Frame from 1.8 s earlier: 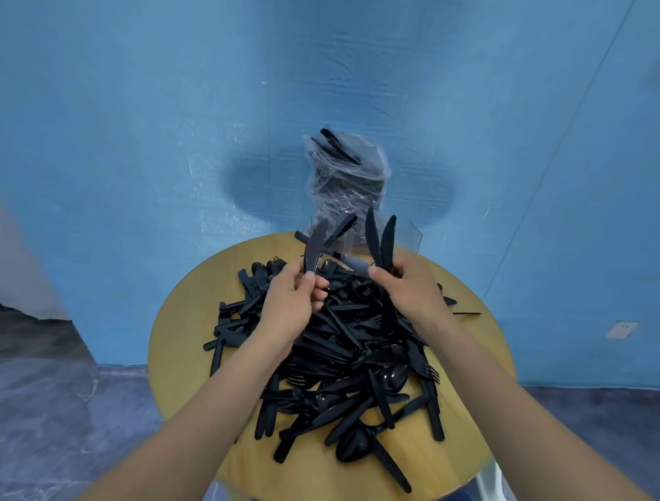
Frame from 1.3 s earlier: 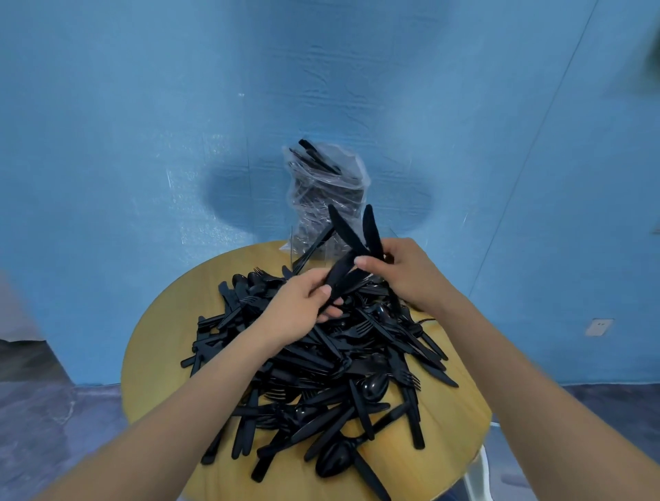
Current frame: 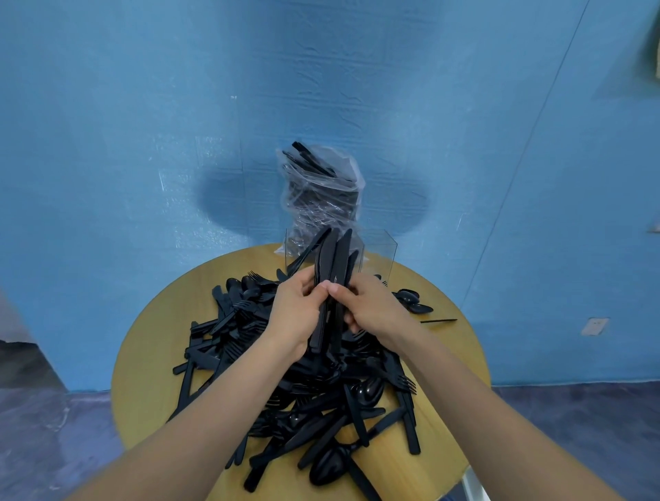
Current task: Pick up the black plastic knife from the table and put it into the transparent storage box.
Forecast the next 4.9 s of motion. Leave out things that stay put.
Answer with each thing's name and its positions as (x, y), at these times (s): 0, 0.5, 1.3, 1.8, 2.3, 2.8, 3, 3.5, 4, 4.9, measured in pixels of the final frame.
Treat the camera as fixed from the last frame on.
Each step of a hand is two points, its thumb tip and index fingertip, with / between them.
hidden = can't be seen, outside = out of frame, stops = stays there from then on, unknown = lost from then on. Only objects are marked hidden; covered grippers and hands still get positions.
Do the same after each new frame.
bunch of black plastic knives: (332, 284) (338, 287) (341, 290) (325, 298) (318, 295) (314, 272) (312, 249) (331, 215) (307, 245) (310, 243)
left hand: (327, 281)/(338, 266) (332, 284)/(347, 270) (337, 287)/(357, 292) (324, 292)/(341, 287) (317, 286)/(336, 280) (312, 272)/(328, 275) (311, 249)/(323, 255) (286, 245)/(290, 237) (288, 244)/(292, 239) (301, 272)/(282, 257)
right hand: (325, 281)/(324, 287) (336, 273)/(336, 277) (340, 272)/(341, 276) (323, 285)/(330, 277) (317, 281)/(329, 282) (316, 240)/(321, 247) (313, 224)/(318, 234) (345, 191)/(345, 200) (322, 212)/(320, 227) (333, 285)/(332, 275)

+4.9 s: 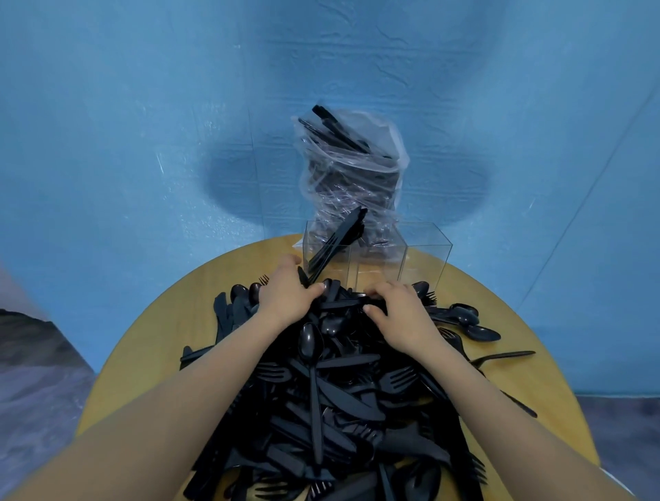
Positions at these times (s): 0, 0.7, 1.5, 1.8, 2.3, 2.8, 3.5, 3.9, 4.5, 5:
stack of black plastic knives: hidden (307, 269) (290, 281) (293, 282) (289, 289) (257, 304) (243, 341) (241, 352) (246, 360) (254, 351)
black plastic knife: hidden (343, 304) (346, 253) (313, 275) (296, 293) hidden hidden hidden hidden hidden
black plastic knife: hidden hidden hidden hidden hidden hidden hidden hidden (334, 358) (333, 303)
left hand: (323, 281)/(299, 259) (306, 253)/(312, 256) (271, 251)/(281, 251) (268, 257)/(284, 249) (260, 264)/(273, 258) (248, 289)/(265, 278) (238, 321)/(255, 308) (237, 328)/(253, 320) (240, 339)/(255, 328) (252, 329)/(267, 321)
right hand: (364, 300)/(363, 284) (343, 286)/(340, 276) (378, 261)/(384, 268) (341, 293)/(339, 292) (322, 322)/(308, 296) (335, 321)/(324, 301) (324, 328)/(315, 318) (316, 368)/(320, 355) (340, 368)/(337, 348) (357, 312)/(356, 325)

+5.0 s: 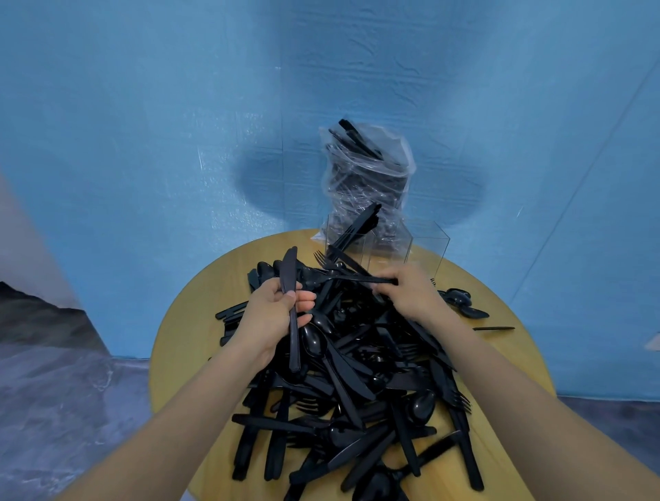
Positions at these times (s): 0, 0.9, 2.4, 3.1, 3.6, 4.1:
stack of black plastic knives: (292, 308) (304, 300) (335, 313) (329, 323) (295, 378) (309, 379)
black plastic knife: (353, 277) (378, 280) hidden hidden hidden hidden
left hand: (290, 291)/(302, 285) (303, 283)/(317, 277) (335, 312)/(354, 313) (332, 326)/(338, 340) (288, 376)/(307, 381) (303, 379)/(320, 381)
right hand: (372, 284)/(371, 294) (401, 280)/(397, 275) (370, 319)/(376, 316) (335, 292)/(345, 311) (385, 438)/(392, 394) (444, 390)/(433, 377)

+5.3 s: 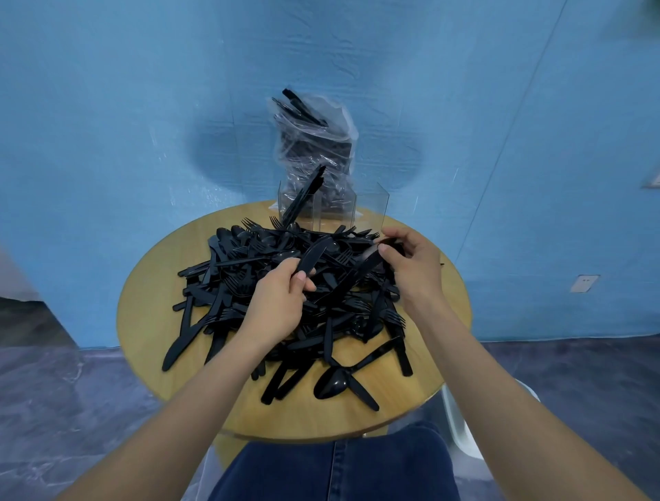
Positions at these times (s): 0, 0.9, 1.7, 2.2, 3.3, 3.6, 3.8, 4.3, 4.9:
stack of black plastic knives: (302, 271) (331, 256) (349, 285) (339, 289) (341, 286) (340, 287) (344, 285) (334, 268) (325, 255)
black plastic knife: (359, 272) (342, 253) hidden hidden hidden hidden hidden hidden hidden
black plastic knife: hidden hidden hidden hidden hidden (408, 326) (409, 313) (412, 262) (350, 266)
left hand: (299, 266)/(314, 268) (327, 249)/(344, 246) (346, 291)/(365, 293) (336, 291)/(354, 293) (338, 287)/(351, 292) (337, 286)/(351, 287) (340, 284)/(354, 285) (333, 267)/(347, 264) (320, 246)/(338, 249)
right hand: (381, 247)/(380, 231) (348, 223)/(354, 211) (391, 262)/(392, 256) (398, 318)/(402, 301) (376, 313)/(392, 311) (397, 312)/(405, 318) (403, 311)/(409, 317) (417, 266)/(413, 264) (353, 269)/(345, 276)

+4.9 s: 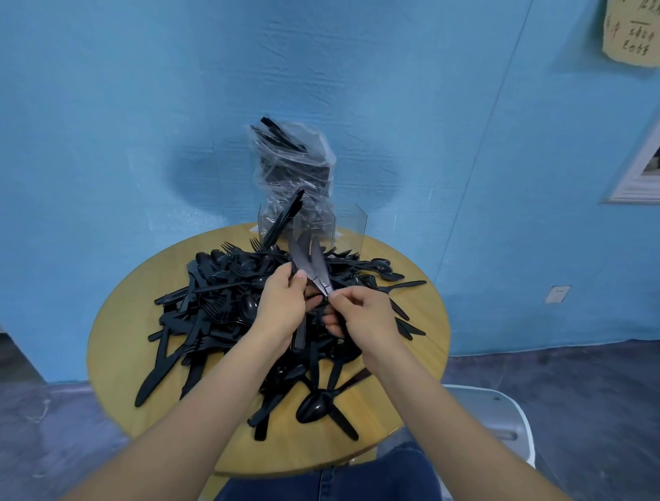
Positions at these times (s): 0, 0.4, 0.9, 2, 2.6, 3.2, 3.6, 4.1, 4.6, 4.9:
stack of black plastic knives: (304, 279) (314, 280) (327, 294) (319, 297) (307, 295) (310, 290) (320, 286) (340, 280) (323, 289) (319, 290)
black plastic knife: hidden hidden hidden (364, 299) (378, 284) (364, 265) (335, 278) hidden hidden hidden
left hand: (298, 270)/(317, 272) (309, 267)/(325, 271) (321, 279)/(338, 282) (314, 282)/(327, 283) (302, 278)/(316, 278) (303, 271)/(315, 272) (313, 265)/(326, 266) (333, 262)/(347, 265) (317, 273)/(334, 272) (314, 273)/(330, 273)
right hand: (332, 292)/(323, 299) (323, 281)/(316, 297) (356, 305)/(352, 322) (384, 306)/(381, 310) (396, 279)/(388, 279) (393, 277)/(387, 263) (358, 296)/(351, 291) (357, 311)/(341, 310) (390, 316)/(399, 309) (392, 319)/(397, 329)

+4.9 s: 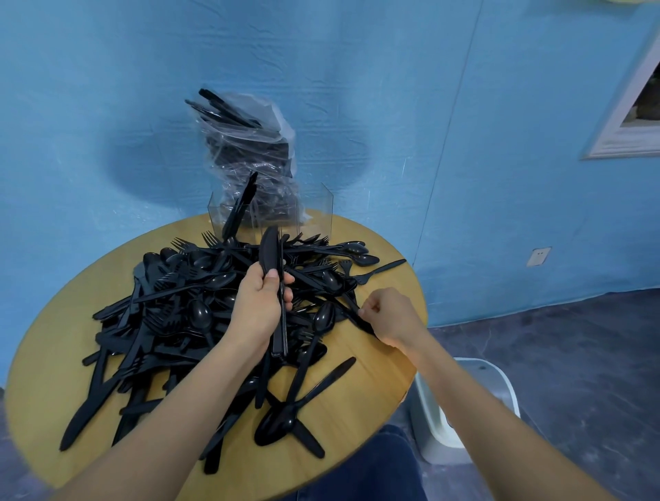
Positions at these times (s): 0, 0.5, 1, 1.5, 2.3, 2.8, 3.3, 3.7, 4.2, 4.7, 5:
stack of black plastic knives: (276, 287) (279, 288) (288, 287) (298, 256) (295, 221) (286, 222) (261, 204) (252, 163) (236, 196) (238, 194) (230, 200)
black plastic knife: (351, 315) (347, 312) (353, 309) (340, 266) (304, 218) hidden hidden hidden hidden hidden hidden
left hand: (269, 268)/(287, 267) (271, 269)/(290, 271) (282, 266)/(301, 269) (294, 244)/(310, 251) (292, 201)/(313, 197) (286, 190)/(309, 208) (270, 191)/(279, 197) (218, 168)/(220, 167) (215, 201)/(218, 202) (215, 207)/(215, 198) (207, 242)/(210, 233)
right hand: (363, 308)/(370, 318) (356, 304)/(361, 299) (374, 303)/(368, 304) (359, 243)/(359, 253) (301, 174)/(315, 186) (284, 164)/(297, 170) (255, 161)/(268, 166) (265, 130)/(273, 139) (241, 157)/(245, 153) (247, 155)/(242, 164) (249, 202)/(247, 207)

